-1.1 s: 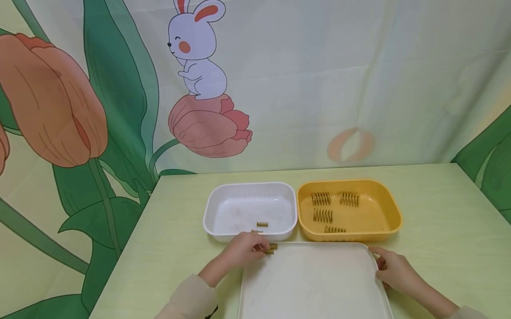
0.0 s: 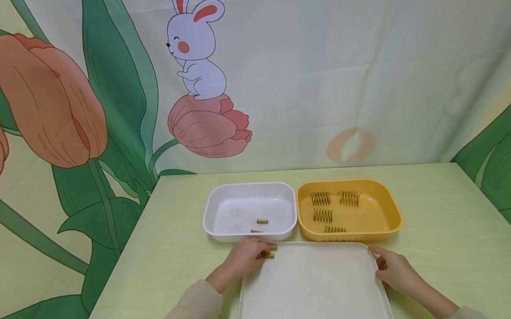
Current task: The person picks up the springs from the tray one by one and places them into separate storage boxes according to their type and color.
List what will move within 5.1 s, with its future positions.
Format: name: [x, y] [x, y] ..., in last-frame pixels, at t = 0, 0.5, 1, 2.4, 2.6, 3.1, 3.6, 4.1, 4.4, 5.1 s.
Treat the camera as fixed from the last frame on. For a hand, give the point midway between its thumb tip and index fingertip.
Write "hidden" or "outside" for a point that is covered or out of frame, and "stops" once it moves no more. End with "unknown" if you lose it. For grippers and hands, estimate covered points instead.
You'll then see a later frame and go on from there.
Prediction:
small brass spring: [268, 256] [269, 256] [269, 257] [268, 242] [270, 240] [268, 232] [266, 226] [263, 219] [261, 216] [259, 213]
left hand: [260, 244] [259, 245] [260, 245] [261, 234] [261, 231] [259, 225] [258, 220] [255, 215] [254, 212] [252, 208]

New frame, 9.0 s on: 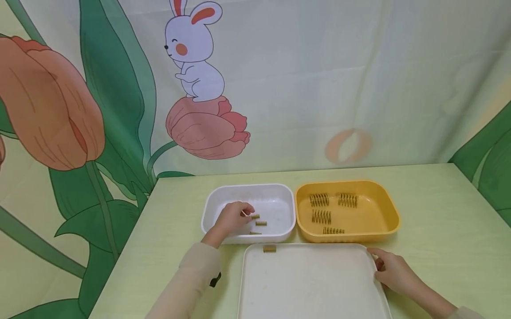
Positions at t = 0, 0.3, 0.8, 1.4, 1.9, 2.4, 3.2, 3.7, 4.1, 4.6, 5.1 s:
left hand: [248, 210] [247, 212] [249, 214] [251, 219] [253, 225] [254, 232] [260, 245] stops

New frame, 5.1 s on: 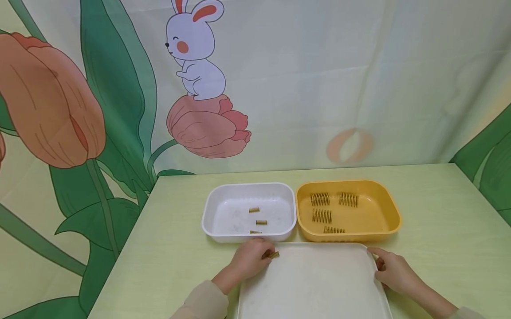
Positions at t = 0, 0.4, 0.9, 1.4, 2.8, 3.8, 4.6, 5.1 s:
small brass spring: [274, 255] [273, 256] [273, 255] [273, 253] [270, 243] [265, 232] [260, 224] [259, 219]
left hand: [264, 246] [264, 246] [264, 245] [264, 244] [262, 235] [257, 227] [254, 220] [251, 214]

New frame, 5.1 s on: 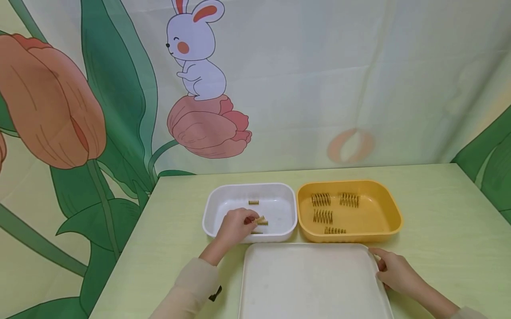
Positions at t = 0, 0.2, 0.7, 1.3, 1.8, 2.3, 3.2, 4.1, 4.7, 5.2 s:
small brass spring: [259, 220] [258, 218] [257, 214] [256, 214] [256, 213] [256, 215] [254, 218] [252, 211] [251, 206] [251, 206]
left hand: [252, 215] [251, 214] [251, 211] [250, 208] [251, 209] [249, 210] [248, 212] [245, 209] [242, 206] [238, 206]

